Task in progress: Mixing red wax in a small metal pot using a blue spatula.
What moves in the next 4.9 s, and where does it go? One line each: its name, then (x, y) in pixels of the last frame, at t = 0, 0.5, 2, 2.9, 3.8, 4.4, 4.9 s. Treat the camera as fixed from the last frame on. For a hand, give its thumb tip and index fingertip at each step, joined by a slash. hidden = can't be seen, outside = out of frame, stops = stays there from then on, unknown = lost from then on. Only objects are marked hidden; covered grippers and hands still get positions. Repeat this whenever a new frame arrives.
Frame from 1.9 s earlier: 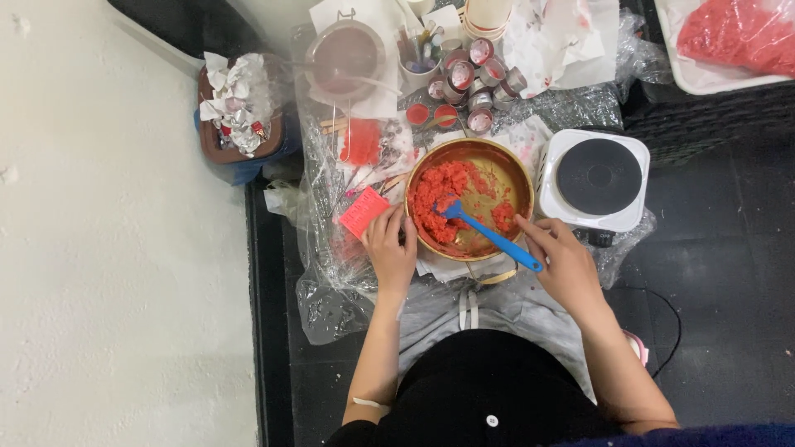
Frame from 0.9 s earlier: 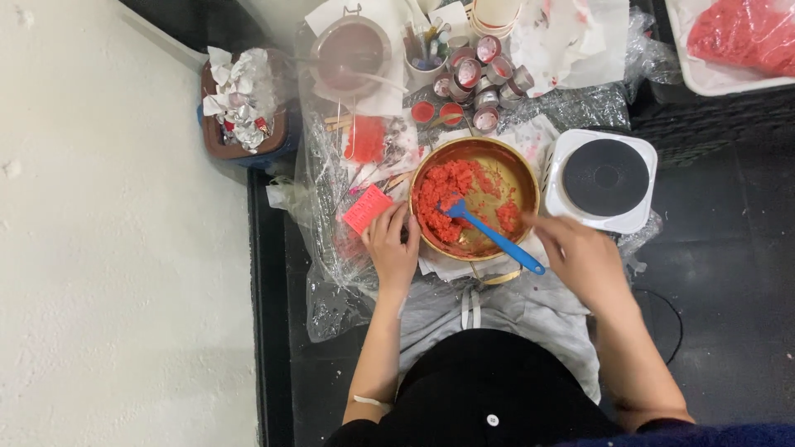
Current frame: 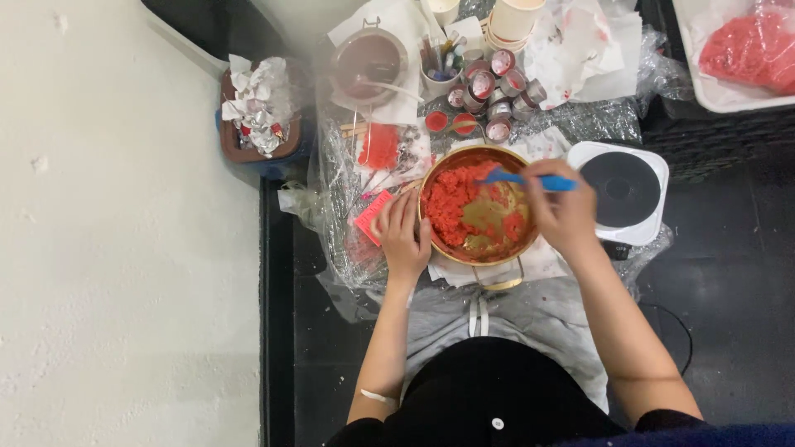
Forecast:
blue spatula: (524, 180) (491, 217) (508, 151) (452, 189) (455, 175) (509, 162) (509, 210)
left hand: (425, 217)/(412, 190) (428, 221)/(420, 191) (457, 250)/(402, 191) (461, 257)/(407, 189) stops
right hand: (529, 177)/(526, 176) (499, 209)/(499, 213) (511, 146)/(513, 137) (450, 197)/(445, 194) (453, 167)/(455, 173) (504, 151)/(499, 161) (501, 209)/(500, 215)

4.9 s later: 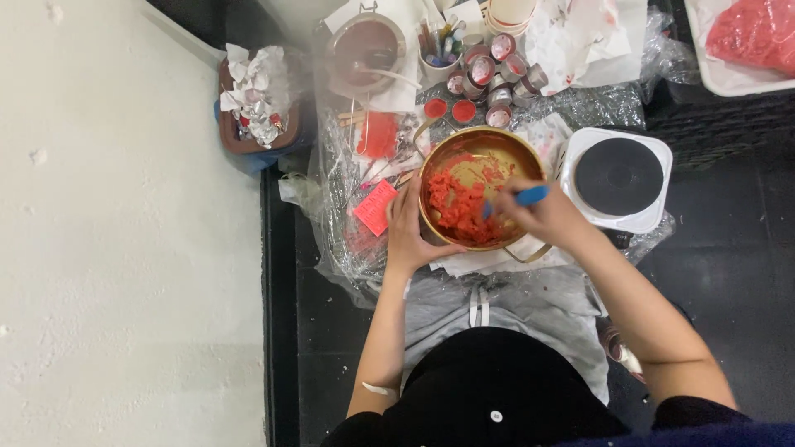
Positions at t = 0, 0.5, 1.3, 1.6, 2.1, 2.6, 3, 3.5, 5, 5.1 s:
blue spatula: (513, 201) (533, 208) (538, 229) (491, 244) (497, 214) (531, 185) (503, 197) (523, 163) (507, 194) (516, 203)
right hand: (504, 200)/(503, 206) (536, 193)/(529, 206) (539, 225)/(539, 226) (479, 245)/(481, 236) (492, 209)/(494, 214) (516, 181)/(514, 194) (496, 186)/(496, 195) (511, 157)/(511, 175) (500, 180)/(502, 197) (499, 193)/(502, 207)

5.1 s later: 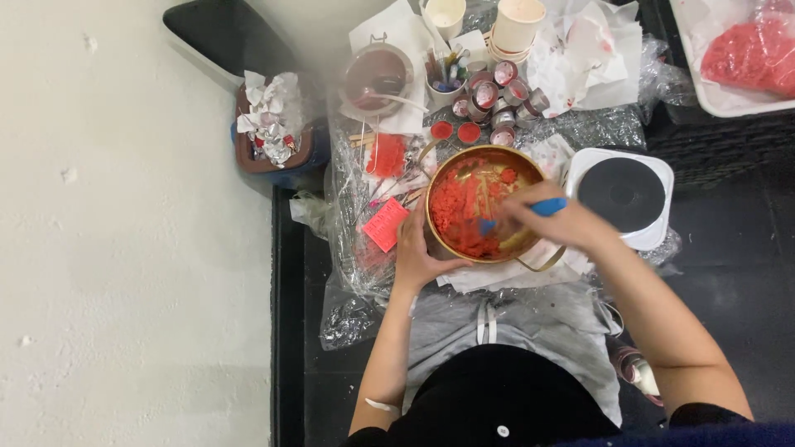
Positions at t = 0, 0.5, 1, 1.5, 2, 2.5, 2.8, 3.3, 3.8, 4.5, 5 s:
blue spatula: (519, 216) (546, 183) (551, 164) (463, 178) (488, 166) (496, 174) (491, 195) (529, 155) (539, 219) (516, 233) (518, 209)
left hand: (470, 267)/(420, 200) (468, 260)/(426, 200) (460, 246)/(418, 196) (452, 243)/(417, 199) (457, 244)/(417, 195) (472, 265)/(416, 195) stops
right hand: (503, 206)/(506, 220) (540, 168)/(549, 172) (547, 160)/(555, 159) (469, 187)/(463, 178) (486, 166)/(479, 165) (496, 168)/(488, 175) (487, 185)/(491, 201) (521, 155)/(526, 149) (523, 205)/(528, 218) (498, 227)/(500, 236) (500, 207)/(502, 207)

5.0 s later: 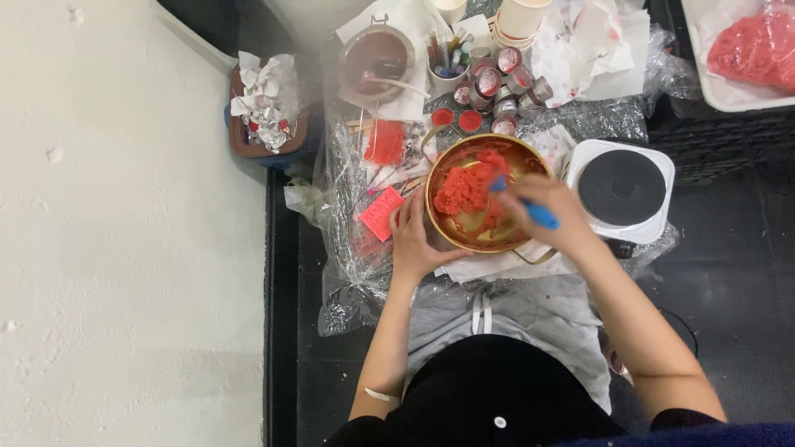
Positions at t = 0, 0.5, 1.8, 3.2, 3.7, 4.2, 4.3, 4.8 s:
blue spatula: (522, 202) (534, 178) (553, 197) (484, 215) (528, 201) (593, 210) (573, 224) (513, 196)
right hand: (503, 199)/(505, 200) (517, 171)/(528, 169) (539, 181)/(534, 192) (472, 219)/(473, 209) (518, 200)/(517, 194) (590, 185)/(580, 206) (570, 201)/(564, 217) (515, 182)/(504, 190)

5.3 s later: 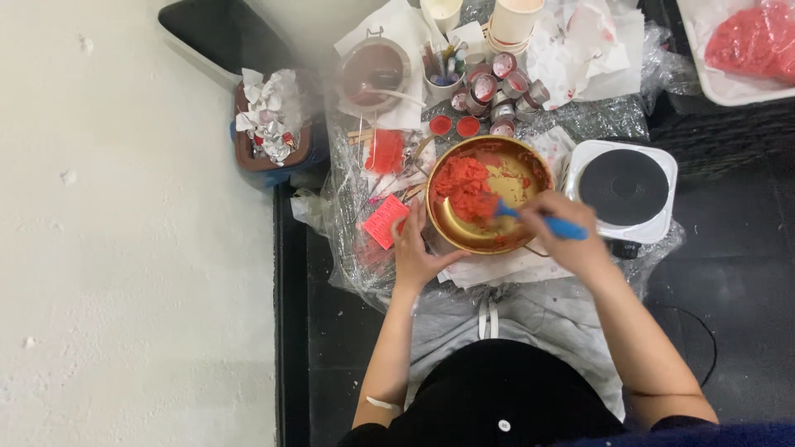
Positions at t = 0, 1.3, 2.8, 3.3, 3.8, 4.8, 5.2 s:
blue spatula: (534, 220) (476, 204) (570, 217) (544, 187) (509, 219) (519, 203) (540, 184)
left hand: (468, 255)/(411, 199) (466, 250)/(421, 202) (452, 235)/(431, 205) (452, 235)/(432, 207) (451, 235)/(431, 209) (456, 238)/(433, 214) (459, 242)/(432, 218)
right hand: (519, 220)/(523, 218) (468, 195)/(464, 208) (565, 188)/(552, 219) (538, 158)/(533, 169) (493, 209)/(500, 213) (499, 191)/(506, 201) (526, 169)/(523, 185)

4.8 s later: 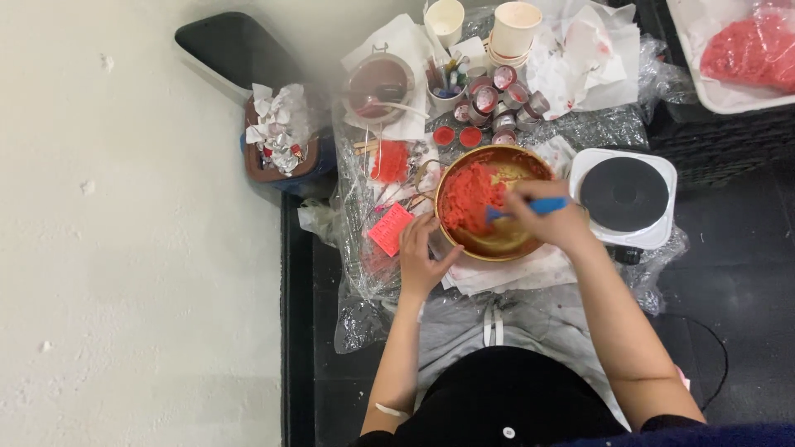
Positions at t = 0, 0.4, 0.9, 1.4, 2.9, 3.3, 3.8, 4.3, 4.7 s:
blue spatula: (522, 210) (542, 191) (524, 198) (515, 204) (491, 200) (505, 184) (506, 197) (503, 194) (485, 203)
gold metal pot with red wax: (498, 202) (496, 201) (491, 200) (488, 199) (481, 193) stops
right hand: (501, 198)/(508, 208) (528, 176)/(526, 192) (498, 199)/(502, 210) (490, 197)/(510, 206) (476, 184)/(487, 189) (480, 186)/(486, 199) (487, 191)/(491, 206) (488, 182)/(491, 193) (472, 192)/(482, 193)

